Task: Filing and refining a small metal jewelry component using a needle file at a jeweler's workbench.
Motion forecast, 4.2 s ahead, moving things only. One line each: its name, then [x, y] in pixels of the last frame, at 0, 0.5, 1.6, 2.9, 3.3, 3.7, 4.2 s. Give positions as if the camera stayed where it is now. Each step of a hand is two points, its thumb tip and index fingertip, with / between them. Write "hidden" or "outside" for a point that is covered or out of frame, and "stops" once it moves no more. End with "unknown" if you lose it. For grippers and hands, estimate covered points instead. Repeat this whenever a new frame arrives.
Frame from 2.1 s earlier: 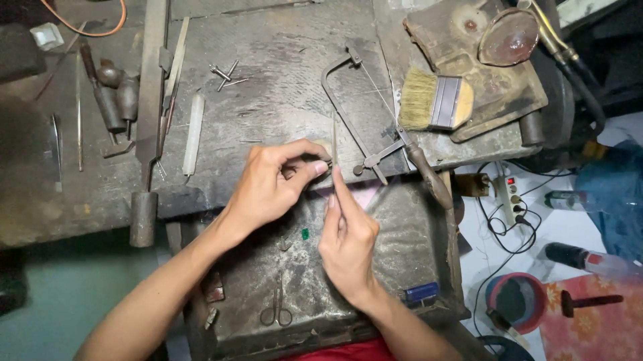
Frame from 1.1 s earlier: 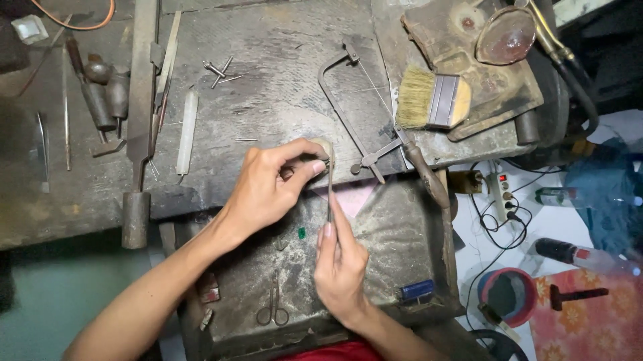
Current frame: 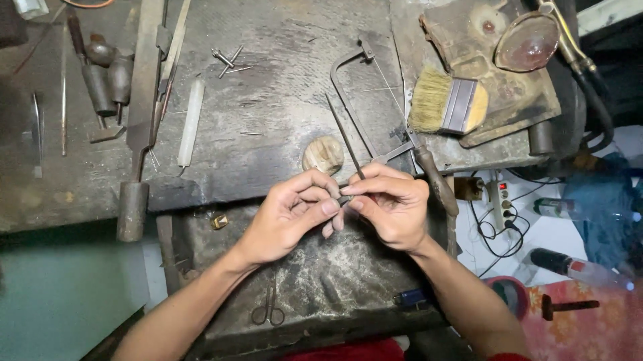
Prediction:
needle file with red handle: [354, 158] [364, 163] [364, 173] [354, 182] [353, 183] [367, 177] [368, 178]
small red-handled pliers: [313, 205] [317, 209] [305, 204] [301, 203] [301, 202] [315, 213] [319, 215]
tiny metal jewelry piece: [350, 198] [351, 202] [347, 206] [341, 208] [339, 208] [353, 200] [355, 202]
left hand: [336, 205]/[344, 198] [339, 216]/[345, 199] [340, 213]/[331, 177] [334, 211]/[323, 182] [333, 209]/[326, 183] [325, 207]/[344, 200] [334, 213]/[348, 206]
right hand: [349, 199]/[348, 194] [350, 204]/[350, 199] [344, 207]/[351, 203] [343, 201]/[342, 204] [344, 202]/[346, 207] [354, 195]/[356, 198] [357, 198]/[358, 197]

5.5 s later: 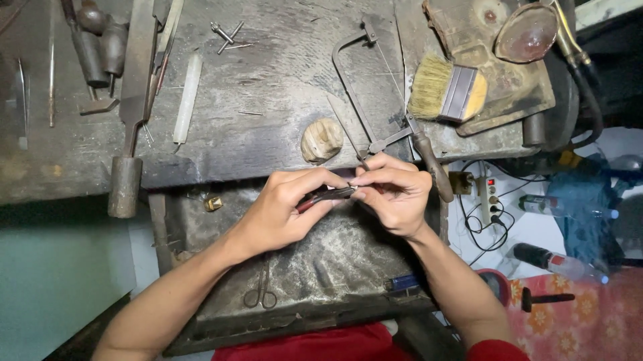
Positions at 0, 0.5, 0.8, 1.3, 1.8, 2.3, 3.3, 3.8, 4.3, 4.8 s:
needle file with red handle: [359, 154] [359, 159] [356, 157] [355, 151] [358, 177] [342, 183] [337, 180] [338, 166] [341, 185] [338, 182]
small red-handled pliers: [318, 197] [318, 197] [317, 198] [313, 189] [297, 142] stops
tiny metal jewelry piece: [355, 188] [354, 190] [353, 191] [350, 175] [338, 140] stops
left hand: [336, 200]/[347, 192] [337, 200]/[346, 192] [338, 203]/[347, 193] [343, 192]/[341, 179] [327, 141]/[326, 137] [325, 140]/[330, 137] stops
right hand: [350, 189]/[354, 183] [347, 192]/[354, 188] [347, 194]/[356, 188] [348, 185]/[354, 170] [365, 206]/[365, 182] [342, 220]/[346, 197] [335, 210]/[338, 187] [340, 194]/[341, 170] [341, 216]/[344, 195] [339, 215]/[336, 195]

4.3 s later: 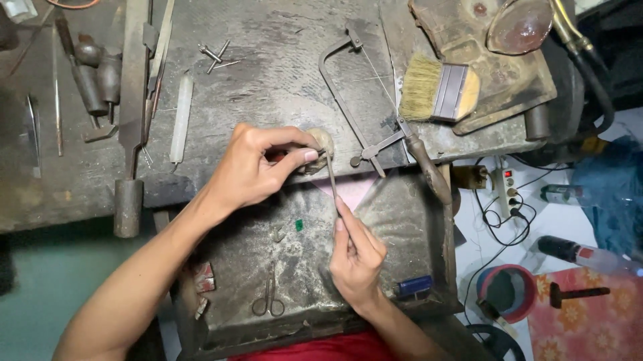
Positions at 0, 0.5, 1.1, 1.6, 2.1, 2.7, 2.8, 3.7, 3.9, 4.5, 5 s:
needle file with red handle: [335, 195] [332, 192] [330, 171] [331, 173] [316, 181] [330, 175] [326, 150] [332, 184] [323, 139] [330, 167] [330, 173]
right hand: [337, 225]/[338, 205] [336, 224]/[330, 205] [334, 201]/[325, 183] [330, 205]/[328, 183] [324, 214]/[321, 191] [336, 210]/[329, 190] [332, 183]/[325, 159] [337, 221]/[330, 199] [332, 173]/[323, 147] [335, 202]/[327, 179] [338, 208]/[329, 187]

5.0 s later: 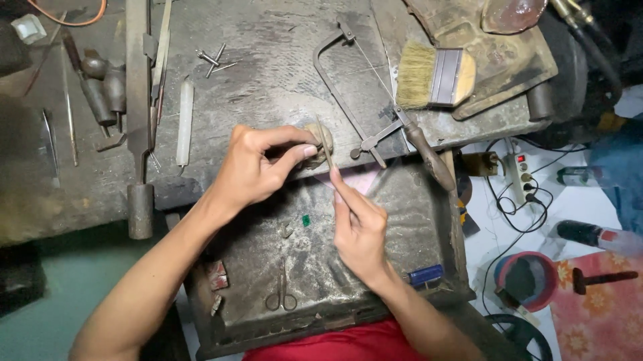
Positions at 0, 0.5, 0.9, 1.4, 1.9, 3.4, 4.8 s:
needle file with red handle: [331, 165] [338, 154] [321, 134] [322, 137] [330, 155] [334, 175] [340, 186]
right hand: [340, 200]/[330, 179] [347, 192]/[339, 166] [333, 168]/[322, 145] [334, 173]/[323, 149] [339, 189]/[329, 167] [340, 208]/[337, 185] [345, 221]/[344, 197]

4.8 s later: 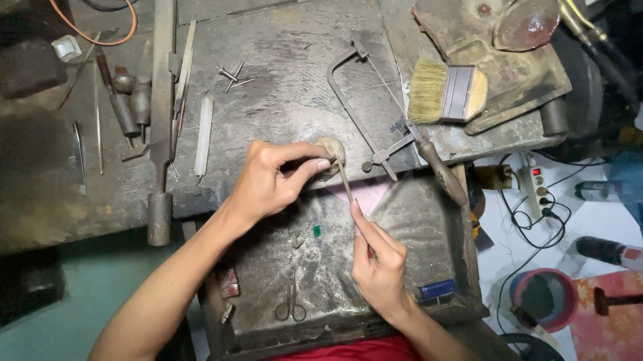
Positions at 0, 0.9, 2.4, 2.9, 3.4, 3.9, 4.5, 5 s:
needle file with red handle: [351, 198] [343, 177] [337, 160] [335, 157] [335, 155] [335, 154] [341, 158] [336, 156]
right hand: [355, 232]/[354, 208] [354, 212]/[344, 189] [348, 195]/[335, 170] [346, 190]/[333, 165] [346, 188]/[335, 165] [345, 186]/[332, 164] [351, 191]/[341, 167] [349, 189]/[336, 166]

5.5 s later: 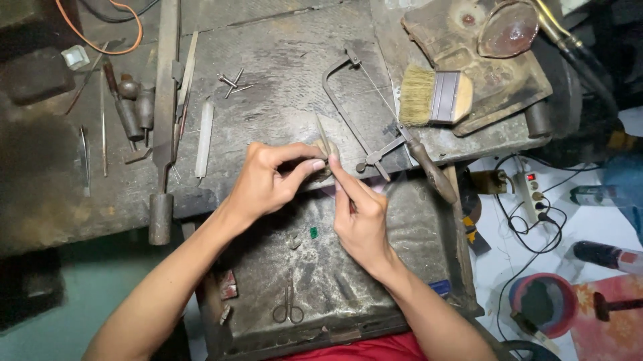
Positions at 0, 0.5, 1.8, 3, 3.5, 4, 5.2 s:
needle file with red handle: [331, 156] [330, 156] [348, 149] [380, 190] [377, 192] [379, 191] hidden
small red-handled pliers: [292, 165] [291, 166] [280, 173] [264, 188] [275, 208] [274, 209] hidden
left hand: [320, 162]/[329, 158] [319, 162]/[328, 158] [307, 168]/[314, 163] [272, 187]/[271, 154] [272, 202]/[280, 174] [269, 200]/[277, 174] [349, 283]/[345, 292]
right hand: [340, 186]/[328, 162] [341, 186]/[330, 163] [351, 180]/[347, 154] [379, 213]/[381, 200] [378, 213]/[379, 199] [380, 212]/[381, 197] [329, 254]/[313, 249]

